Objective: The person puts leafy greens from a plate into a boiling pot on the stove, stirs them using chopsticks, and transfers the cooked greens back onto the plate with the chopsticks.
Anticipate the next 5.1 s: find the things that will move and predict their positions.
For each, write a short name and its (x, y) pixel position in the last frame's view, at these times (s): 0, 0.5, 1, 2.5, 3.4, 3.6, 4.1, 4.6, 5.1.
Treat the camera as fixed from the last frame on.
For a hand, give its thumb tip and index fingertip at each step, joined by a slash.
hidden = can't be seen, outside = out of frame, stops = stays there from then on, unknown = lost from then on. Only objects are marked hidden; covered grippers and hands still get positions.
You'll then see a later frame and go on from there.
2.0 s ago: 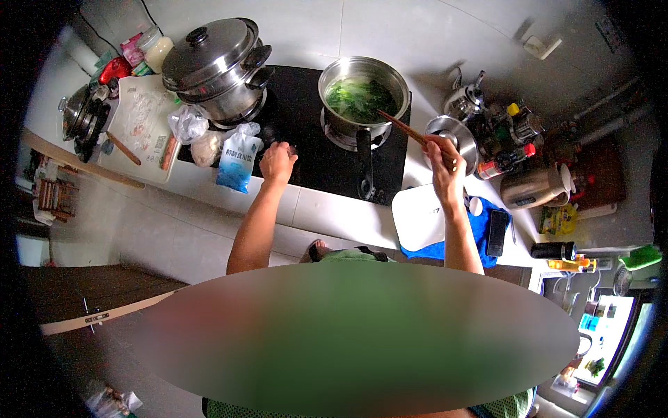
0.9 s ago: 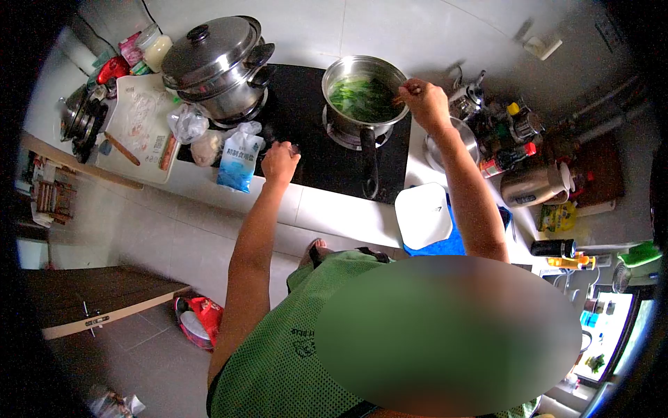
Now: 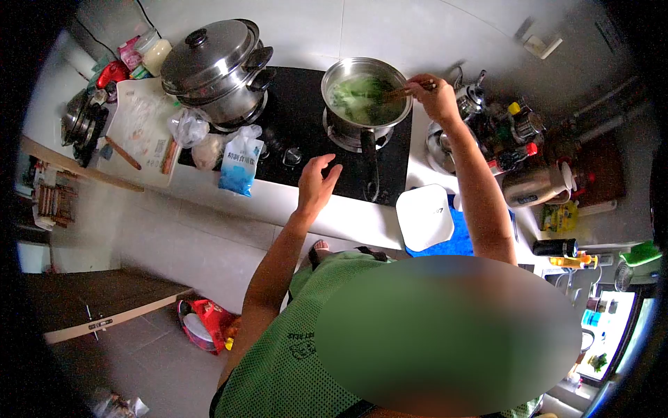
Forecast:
pair of wooden chopsticks: (407, 90) (386, 83) (378, 93) (404, 87) (377, 103) (382, 94) (407, 91) (389, 88) (394, 91)
left hand: (339, 168)/(332, 156) (377, 182)/(360, 165) (378, 185)/(364, 166) (377, 185)/(364, 167) (379, 186)/(362, 165) stops
right hand: (411, 83)/(411, 83) (388, 83)/(388, 80) (386, 77)/(387, 77) (408, 79)/(410, 80) (384, 89)/(380, 92) (388, 81)/(386, 82) (406, 81)/(408, 84) (393, 77)/(392, 79) (394, 81)/(397, 84)

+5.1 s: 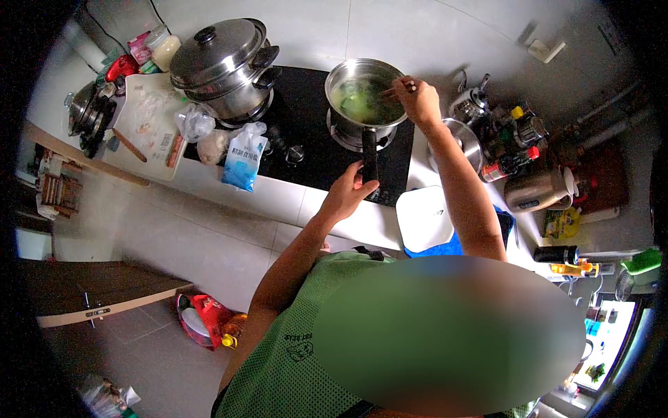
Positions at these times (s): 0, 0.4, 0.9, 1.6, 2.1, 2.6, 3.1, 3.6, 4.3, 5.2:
pair of wooden chopsticks: (396, 91) (370, 101) (410, 88) (376, 102) (399, 88) (369, 98) (390, 92) (402, 98) (372, 95) (400, 82)
right hand: (395, 81)/(399, 85) (379, 91)/(377, 93) (415, 81)/(415, 82) (385, 91)/(385, 94) (404, 77)/(405, 80) (375, 90)/(374, 88) (395, 79)/(392, 81) (401, 82)/(406, 87) (383, 88)/(381, 87) (399, 79)/(401, 78)

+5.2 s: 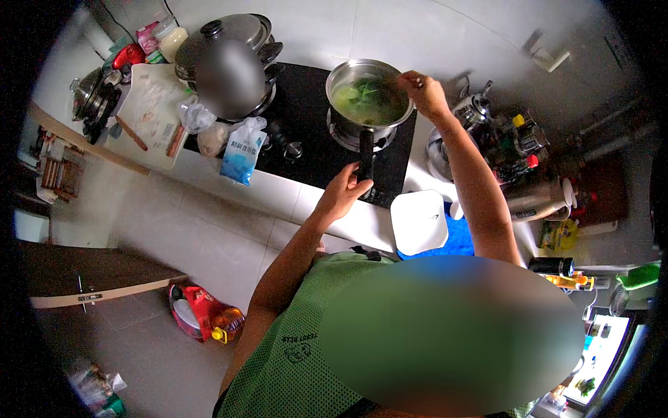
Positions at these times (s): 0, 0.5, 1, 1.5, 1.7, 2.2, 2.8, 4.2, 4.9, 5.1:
steel saucepan with black handle: (368, 97) (368, 98) (368, 97) (368, 97) (368, 97) (368, 97) (368, 97) (368, 96) (372, 93) (372, 79)
pair of wooden chopsticks: (401, 84) (396, 100) (398, 90) (403, 95) (401, 103) (404, 103) (407, 117) (415, 122) (427, 106) (420, 75)
left hand: (370, 184)/(362, 166) (370, 182)/(368, 174) (358, 172)/(358, 171) (300, 158)/(287, 143) (300, 156)/(288, 144) (301, 154)/(288, 146) (300, 154)/(288, 146) (361, 147)/(377, 161) (372, 157)/(365, 164) (362, 147)/(354, 157)
right hand: (399, 80)/(402, 79) (400, 87)/(398, 89) (401, 79)/(401, 82) (409, 85)/(408, 89) (407, 93)/(406, 94) (417, 96)/(413, 97) (431, 117)/(424, 116) (437, 120)/(430, 120) (445, 102)/(438, 103) (425, 69)/(423, 70)

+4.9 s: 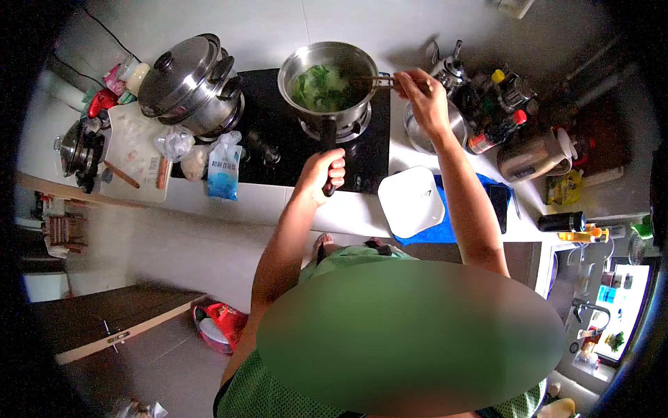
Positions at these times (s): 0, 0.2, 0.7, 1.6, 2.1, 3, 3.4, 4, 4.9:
steel saucepan with black handle: (328, 84) (322, 70) (301, 74) (303, 132) (322, 155) (354, 193) (346, 186) stops
pair of wooden chopsticks: (386, 83) (372, 52) (328, 73) (354, 158) (379, 172) (425, 195) (427, 199) (439, 201) (459, 214)
clump of leafy greens: hidden hidden hidden hidden hidden (372, 201) (364, 204) (364, 207) (387, 216)
left hand: (340, 149)/(334, 158) (325, 143)/(318, 155) (300, 155)/(291, 166) (285, 220)/(282, 220) (304, 248)/(303, 247) (339, 279)/(333, 281) (325, 269)/(319, 270) (320, 262)/(313, 265) (324, 263)/(316, 264)
right hand: (404, 74)/(398, 77) (375, 45)/(375, 46) (331, 53)/(327, 56) (371, 149)/(366, 146) (408, 167)/(394, 166) (464, 193)/(437, 191) (472, 204)/(446, 200) (489, 216)/(460, 207) (507, 234)/(480, 217)

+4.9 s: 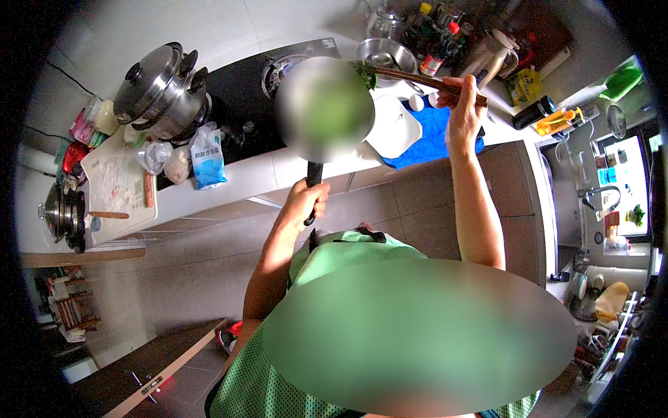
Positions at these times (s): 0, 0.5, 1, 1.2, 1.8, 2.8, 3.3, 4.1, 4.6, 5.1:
pair of wooden chopsticks: (426, 83) (426, 111) (417, 101) (389, 118) (363, 125) (369, 117) (378, 104) (426, 95) (413, 117) (362, 126)
clump of leafy greens: (365, 74) (390, 116) (380, 128) (380, 128) (380, 128) (380, 128) (380, 128) (380, 128) hidden hidden
clump of leafy greens: hidden hidden hidden hidden hidden (330, 110) (335, 96) (376, 75) (380, 124) (375, 125)
left hand: (327, 186)/(321, 191) (321, 190)/(316, 195) (317, 193)/(311, 199) (319, 193)/(313, 197) (321, 191)/(314, 196) (323, 190)/(317, 196) (321, 191)/(316, 197) (322, 189)/(315, 195) (319, 192)/(314, 197) (319, 195)/(312, 204)
right hand: (472, 79)/(445, 81) (455, 99)/(440, 109) (442, 85)/(434, 92) (404, 103)/(397, 101) (384, 111)/(378, 114) (378, 110)/(371, 116) (419, 103)/(399, 107) (478, 107)/(453, 104) (434, 112)/(428, 114) (375, 138)/(359, 129)

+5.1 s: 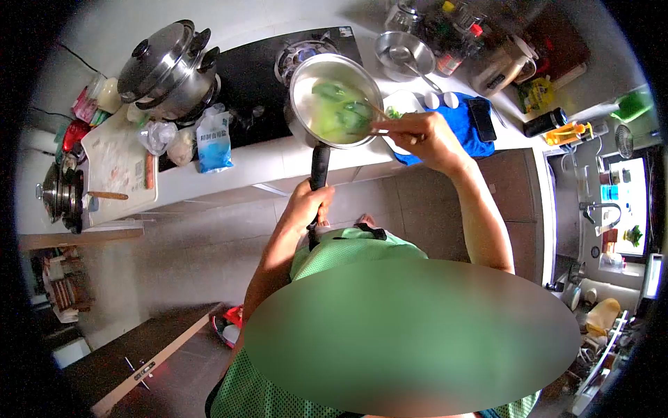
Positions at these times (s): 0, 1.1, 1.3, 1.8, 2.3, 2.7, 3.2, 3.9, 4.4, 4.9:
pair of wooden chopsticks: (384, 121) (397, 103) (408, 103) (426, 102) (431, 104) (444, 121) (428, 109) (387, 112) (408, 105) (446, 102)
clump of leafy greens: hidden (344, 96) (353, 93) (368, 90) (376, 91) (402, 120) (401, 126) stops
small piece of leafy greens: hidden hidden hidden hidden hidden hidden hidden (356, 123) (358, 103) (402, 94)
right hand: (396, 135)/(381, 124) (432, 96)/(416, 102) (449, 100)/(431, 104) (467, 101)/(449, 105) (474, 107)/(455, 109) (473, 116)/(460, 122) (453, 104)/(444, 97) (394, 105)/(395, 112) (449, 93)/(428, 101) (480, 97)/(463, 102)

